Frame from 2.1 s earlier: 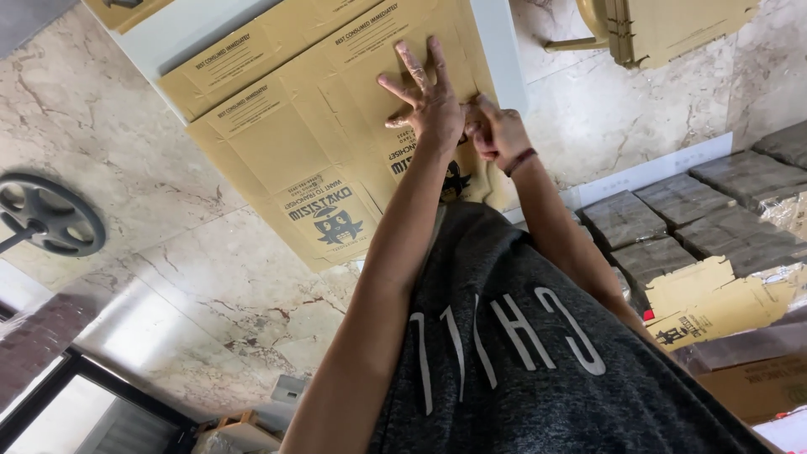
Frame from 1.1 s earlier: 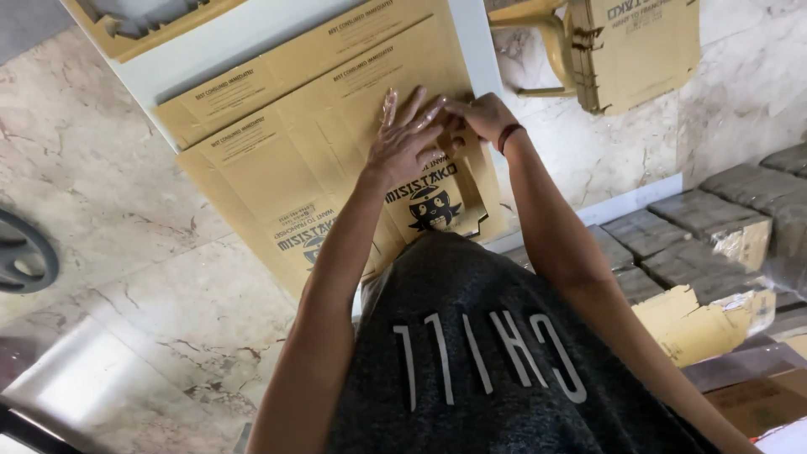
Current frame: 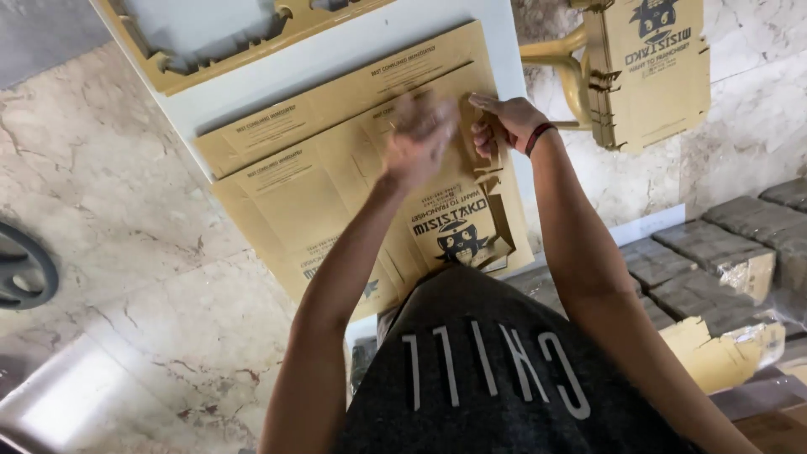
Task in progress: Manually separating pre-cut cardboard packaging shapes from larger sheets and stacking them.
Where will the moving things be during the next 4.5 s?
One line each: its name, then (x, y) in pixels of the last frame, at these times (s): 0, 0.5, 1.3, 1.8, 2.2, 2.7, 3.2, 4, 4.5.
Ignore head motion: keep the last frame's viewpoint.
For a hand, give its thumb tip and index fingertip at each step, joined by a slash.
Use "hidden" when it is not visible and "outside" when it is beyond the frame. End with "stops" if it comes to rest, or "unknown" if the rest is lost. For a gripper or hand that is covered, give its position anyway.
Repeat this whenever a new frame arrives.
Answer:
printed die-cut cardboard sheets: (372, 189) (376, 182) (384, 178) (384, 186) (389, 188) (386, 187) (383, 187) (379, 190) (376, 194)
left hand: (445, 120)/(460, 101) (479, 113)/(486, 92) (466, 144)/(476, 125) (493, 109)/(487, 92) (500, 131)/(494, 92) (490, 122)/(486, 93) (485, 113)/(479, 90) (487, 105)/(478, 105) (398, 140)/(382, 87)
right hand: (469, 95)/(475, 120) (493, 160)/(504, 164) (520, 166)/(534, 152) (503, 133)/(526, 110) (506, 122)/(520, 134) (500, 114)/(500, 127) (489, 106)/(486, 138) (484, 116)/(480, 139) (508, 107)/(520, 89)

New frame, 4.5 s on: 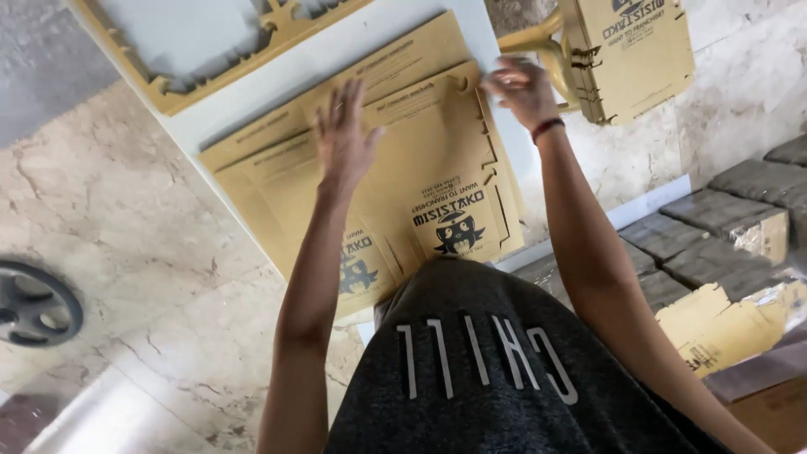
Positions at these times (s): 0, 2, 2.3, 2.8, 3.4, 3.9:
left hand: (382, 128)/(361, 77) (316, 332)/(315, 318) (340, 324)/(341, 317) (368, 300)/(348, 260) (385, 283)/(354, 231) (383, 279)/(360, 227)
right hand: (485, 83)/(496, 67) (398, 345)/(404, 331) (402, 290)/(403, 286) (381, 288)/(393, 283) (378, 295)/(381, 298) (366, 304)/(367, 302)

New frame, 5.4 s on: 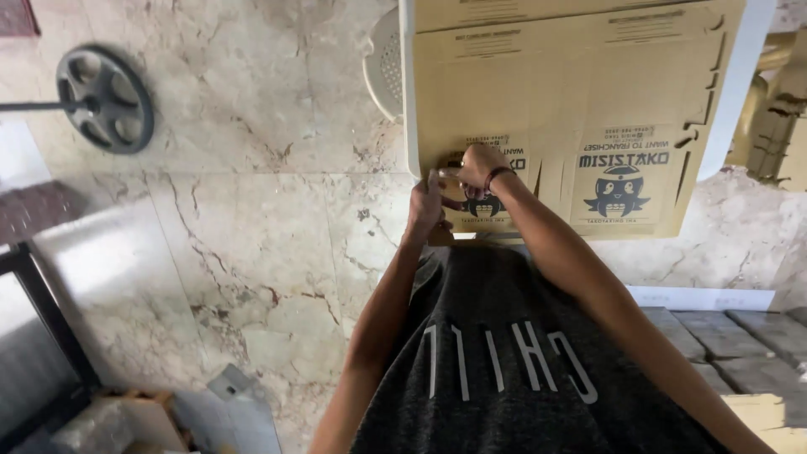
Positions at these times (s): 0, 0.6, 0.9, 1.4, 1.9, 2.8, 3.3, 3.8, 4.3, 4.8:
printed die-cut cardboard sheets: (564, 126) (545, 123) (539, 123) (534, 116) (527, 117) (523, 124) (526, 115) (544, 122) (555, 112) (547, 115)
left hand: (439, 170)/(450, 183) (423, 144)/(438, 165) (416, 144)/(435, 160) (444, 140)/(455, 158) (421, 130)/(438, 150) (410, 122)/(427, 139) (428, 205)/(437, 209) (433, 188)/(448, 200) (484, 145)/(466, 112) (549, 225)/(529, 226)
right hand: (452, 179)/(466, 192) (421, 146)/(452, 167) (424, 148)/(456, 171) (406, 129)/(451, 142) (434, 149)/(450, 165) (431, 115)/(448, 120) (556, 177)/(566, 188) (557, 170)/(553, 184) (530, 168)/(544, 193) (546, 173)/(540, 186)

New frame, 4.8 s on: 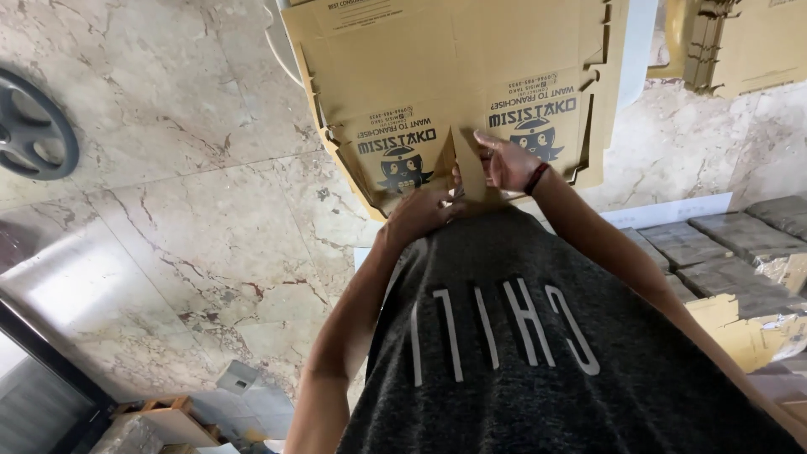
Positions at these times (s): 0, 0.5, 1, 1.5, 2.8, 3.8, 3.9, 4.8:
left hand: (473, 202)/(460, 202) (469, 215)/(469, 210) (449, 85)/(414, 43) (433, 92)/(409, 23) (414, 111)/(415, 42) (435, 110)/(414, 51) (436, 106)/(412, 51) (482, 100)/(494, 124)
right hand: (474, 141)/(473, 155) (466, 144)/(467, 138) (453, 128)/(453, 149) (445, 126)/(441, 147) (470, 108)/(457, 137) (482, 115)/(468, 142) (473, 119)/(461, 144) (478, 112)/(510, 130)

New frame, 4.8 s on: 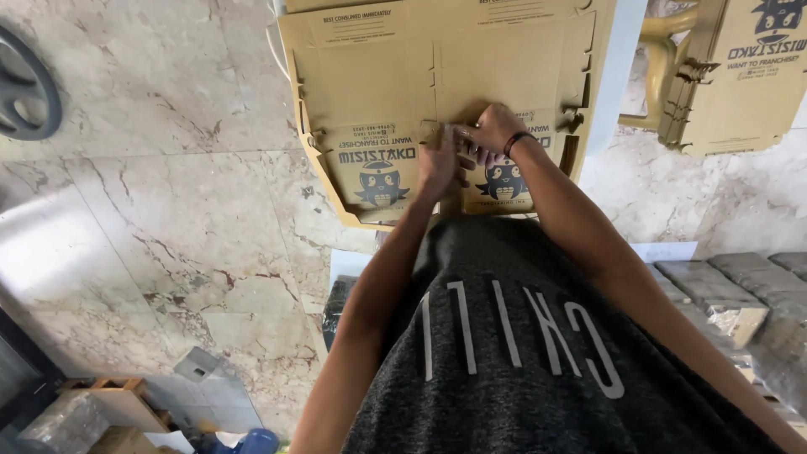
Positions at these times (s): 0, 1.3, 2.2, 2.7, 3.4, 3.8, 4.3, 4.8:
printed die-cut cardboard sheets: (439, 113) (438, 105) (443, 108) (434, 105) (427, 99) (419, 123) (425, 119) (427, 105)
left hand: (454, 127)/(464, 151) (445, 118)/(454, 137) (460, 106)/(479, 129) (446, 132)/(443, 130) (449, 167)/(435, 153) (434, 200)/(425, 164) (408, 211)/(412, 183) (366, 36)/outside
right hand: (450, 138)/(479, 159) (431, 120)/(470, 130) (435, 94)/(442, 91) (508, 117)/(522, 111) (561, 179)/(580, 160) (551, 187)/(588, 151) (581, 215)/(608, 213) (411, 206)/(414, 199)

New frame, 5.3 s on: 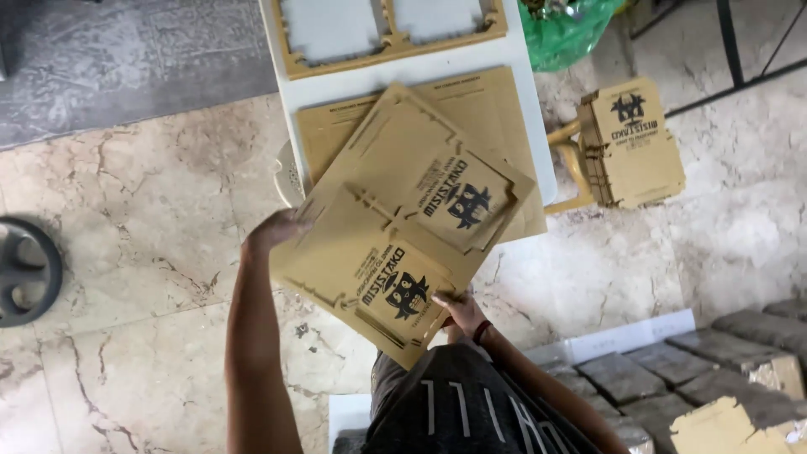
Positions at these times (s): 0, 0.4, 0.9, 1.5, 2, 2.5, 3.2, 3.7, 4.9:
printed die-cut cardboard sheets: (401, 222) (412, 242) (461, 216) (419, 208) (424, 215) (426, 204) (423, 187) (424, 181) (422, 194)
left hand: (315, 219)/(296, 209) (354, 305)/(349, 299) (406, 277)/(385, 261) (425, 306)/(419, 300) (463, 326)/(464, 309) (339, 297)/(327, 287) (332, 281)/(323, 271) (382, 250)/(350, 232) (504, 240)/(506, 190)
right hand: (429, 291)/(432, 288) (477, 249)/(481, 240) (530, 226)/(530, 218) (489, 177)/(497, 163) (527, 274)/(529, 269) (533, 263)/(538, 261) (533, 243)/(535, 244) (533, 239)/(535, 240) (529, 248)/(535, 247)

